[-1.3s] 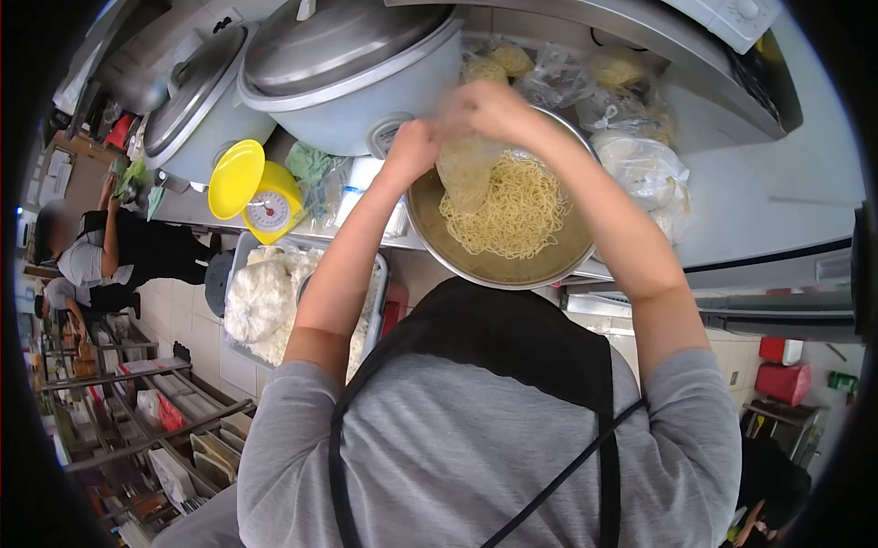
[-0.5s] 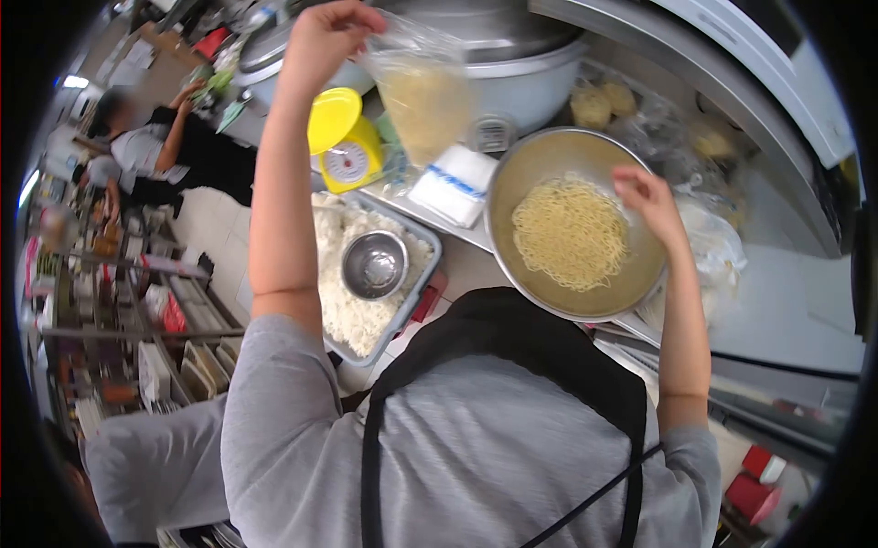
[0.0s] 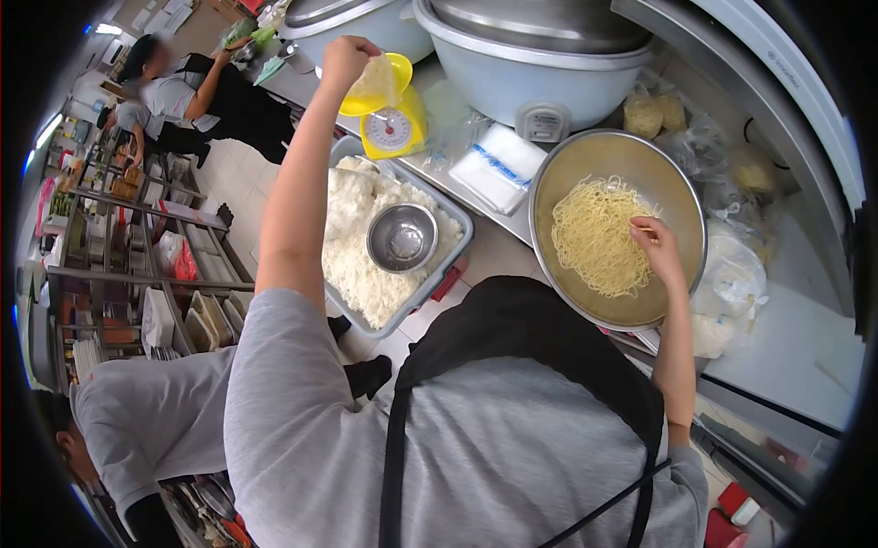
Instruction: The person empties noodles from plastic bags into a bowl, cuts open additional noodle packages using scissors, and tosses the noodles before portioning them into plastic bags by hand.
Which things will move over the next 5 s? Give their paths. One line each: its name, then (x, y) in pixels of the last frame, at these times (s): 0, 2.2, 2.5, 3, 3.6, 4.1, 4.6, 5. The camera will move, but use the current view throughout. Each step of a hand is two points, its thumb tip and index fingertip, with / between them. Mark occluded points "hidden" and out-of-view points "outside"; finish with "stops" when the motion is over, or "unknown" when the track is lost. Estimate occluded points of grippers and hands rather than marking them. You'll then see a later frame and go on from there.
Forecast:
small clear bag of noodles: (373, 79) (370, 78) (374, 67) (376, 59) (357, 62) (352, 67) (386, 77) (347, 79)
small clump of noodles: hidden (694, 179) (727, 169) outside hidden hidden hidden hidden
left hand: (364, 56)/(376, 51) (359, 27)/(360, 24) (357, 18)/(368, 17) (340, 21)/(355, 8) (323, 30)/(333, 13) (364, 16)/(367, 15) (396, 37)/(404, 29) (414, 42)/(422, 35)
right hand: (632, 232)/(632, 222) (726, 158)/(727, 156) (756, 151)/(759, 141) unknown

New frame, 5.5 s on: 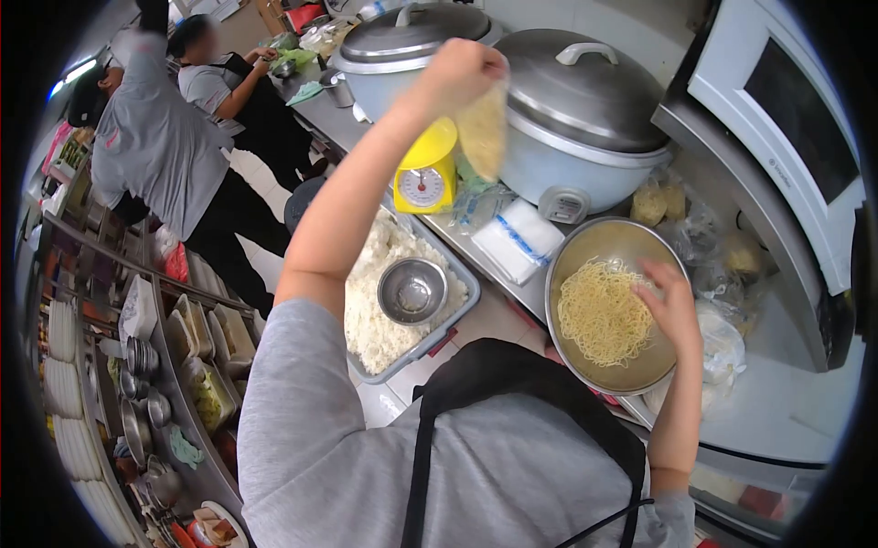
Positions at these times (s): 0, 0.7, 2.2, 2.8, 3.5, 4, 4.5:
small clear bag of noodles: (481, 130) (659, 305) (666, 270) (626, 307) (624, 278) (707, 291) (652, 291)
left hand: (495, 70)/(499, 66) (641, 260)/(644, 257) (648, 227)/(660, 224) (650, 276)/(643, 276) (636, 252)/(629, 246) (705, 263)/(699, 262) (661, 272)/(663, 262)
right hand: (637, 290)/(642, 262) (689, 324)/(701, 317) (657, 283)/(686, 271) (653, 263)/(658, 263) (651, 286)/(660, 281) (674, 267)/(673, 261) (665, 262)/(662, 261)

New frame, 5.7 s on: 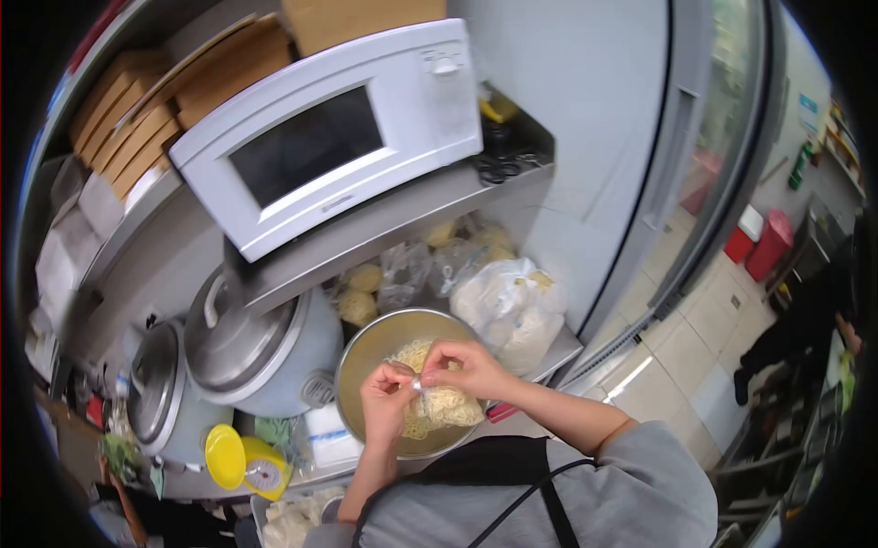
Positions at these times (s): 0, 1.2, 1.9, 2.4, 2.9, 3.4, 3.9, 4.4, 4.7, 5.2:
small clear bag of noodles: (450, 406) (490, 347) (587, 341) (672, 339) (655, 289) (637, 236) hidden hidden hidden hidden
glass refrigerator door: (711, 164) (709, 186) (746, 216) (781, 303) (775, 296) (781, 290) (764, 301) (746, 312) (706, 284) (682, 190)
left hand: (420, 383)/(407, 381) (466, 323)/(470, 324) (564, 311)/(568, 313) (666, 322)/(674, 324) (657, 278)/(653, 279) (634, 241)/(629, 224) (622, 215)/(604, 205) (637, 352)/(637, 335) (541, 395)/(535, 382) (370, 441)/(365, 431)
right hand: (425, 381)/(425, 372) (659, 223)/(665, 227) (728, 281)/(731, 277) (817, 344)/(845, 344) (839, 349)/(846, 349) (839, 348)/(845, 347) (839, 354)/(844, 360) (824, 362)/(822, 352) (741, 305)/(755, 291) (638, 243)/(659, 221)

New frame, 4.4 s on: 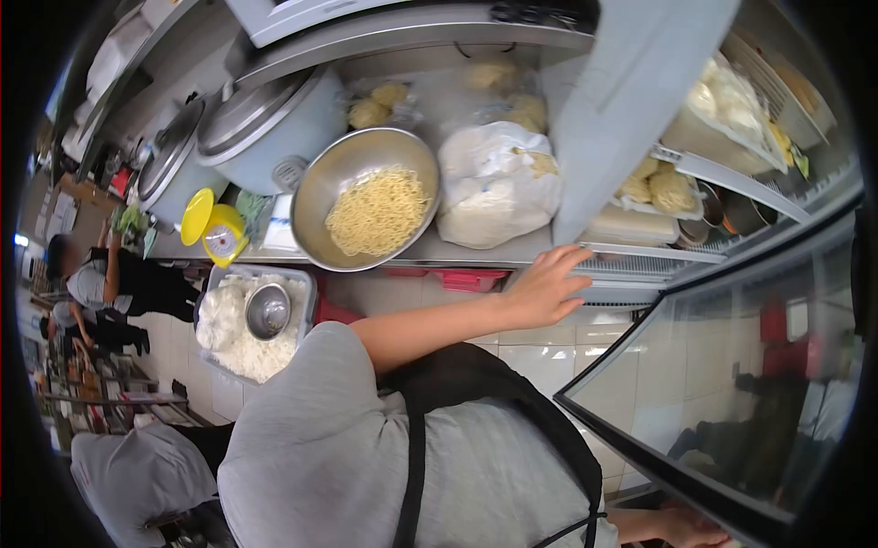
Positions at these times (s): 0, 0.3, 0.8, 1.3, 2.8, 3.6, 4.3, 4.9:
glass refrigerator door: (727, 384) (708, 299) (734, 138) (726, 141) stops
crumpled empty clear plastic bag: (430, 98) (430, 98) (430, 98) (430, 98) hidden hidden (437, 100) (448, 86)
left hand: (578, 303)/(590, 283) (433, 261)/(437, 244) (285, 227)/(286, 217) (338, 177)/(341, 166) (448, 96)/(445, 87) (437, 135)/(434, 127) (435, 112)/(437, 105) (423, 118)/(424, 112)
right hand: (725, 542)/(736, 529) (722, 362)/(749, 365) (629, 152)/(672, 140) (524, 147)/(528, 135) (524, 117)/(530, 101) (482, 120)/(487, 109) (464, 105)/(468, 96) (527, 32)/(524, 11)

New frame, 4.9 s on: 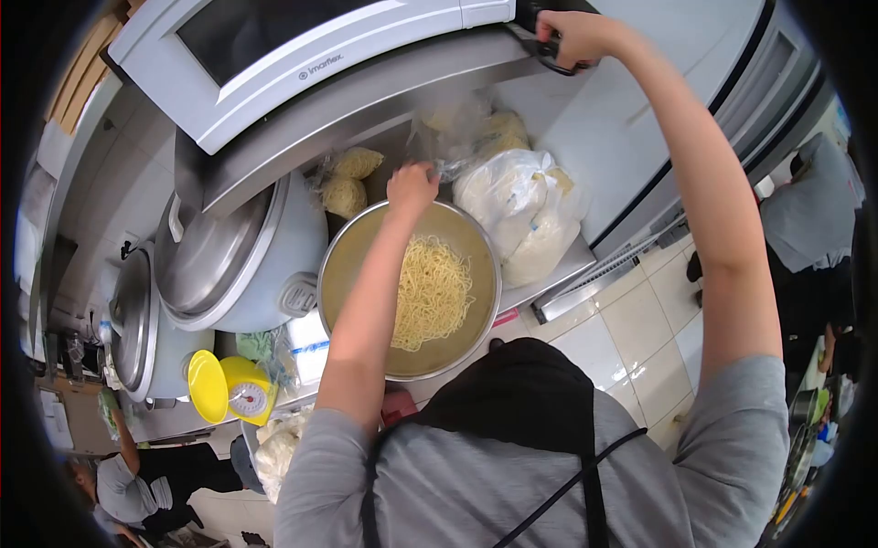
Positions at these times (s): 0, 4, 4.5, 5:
black-handled scissors: (545, 47) hidden (537, 145) (513, 197)
large plastic package of noodles: hidden (486, 122) (403, 240) (387, 278)
left hand: (435, 178)/(430, 170) (402, 85)/(416, 85) (375, 220)/(372, 230) (412, 303)/(412, 302)
right hand: (566, 63)/(546, 39) (512, 127)/(517, 124) (556, 152)/(549, 143) (517, 230)/(510, 211)

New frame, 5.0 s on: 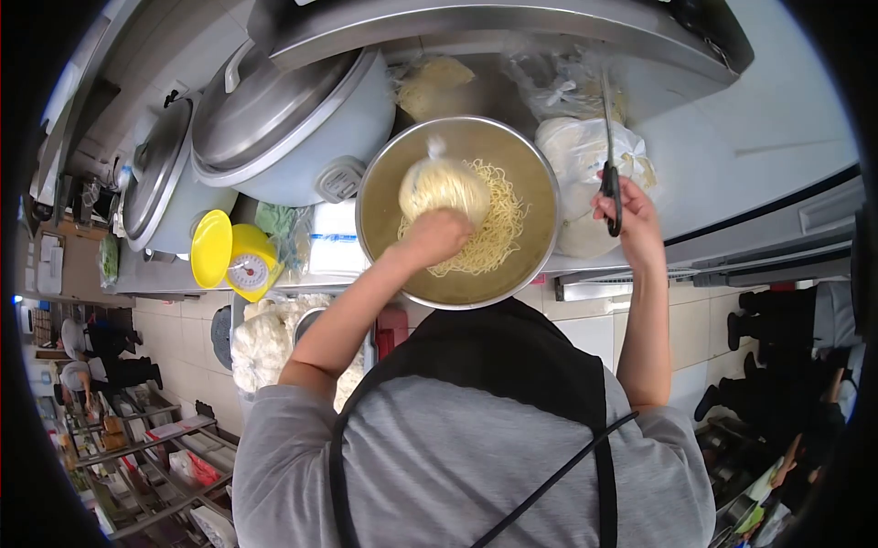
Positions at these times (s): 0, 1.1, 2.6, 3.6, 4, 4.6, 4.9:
black-handled scissors: (609, 164) (492, 216) (660, 229) (637, 144) (643, 114) (629, 119) (626, 106)
large plastic package of noodles: (444, 192) (442, 228) (539, 129) stops
large plastic package of noodles: (593, 101) (593, 101) (616, 105) (586, 93) (626, 110) (603, 113) (600, 98)
left hand: (462, 227)/(462, 226) (453, 172)/(453, 171) (622, 115)/(617, 105) (557, 51)/(568, 52) (614, 120)/(622, 87) (585, 133)/(574, 78) (590, 109)/(579, 70)
right hand: (603, 198)/(600, 176) (501, 250)/(523, 199) (647, 241)/(659, 246) (626, 156)/(636, 152) (644, 140)/(662, 119) (615, 120)/(633, 109) (615, 104)/(634, 91)

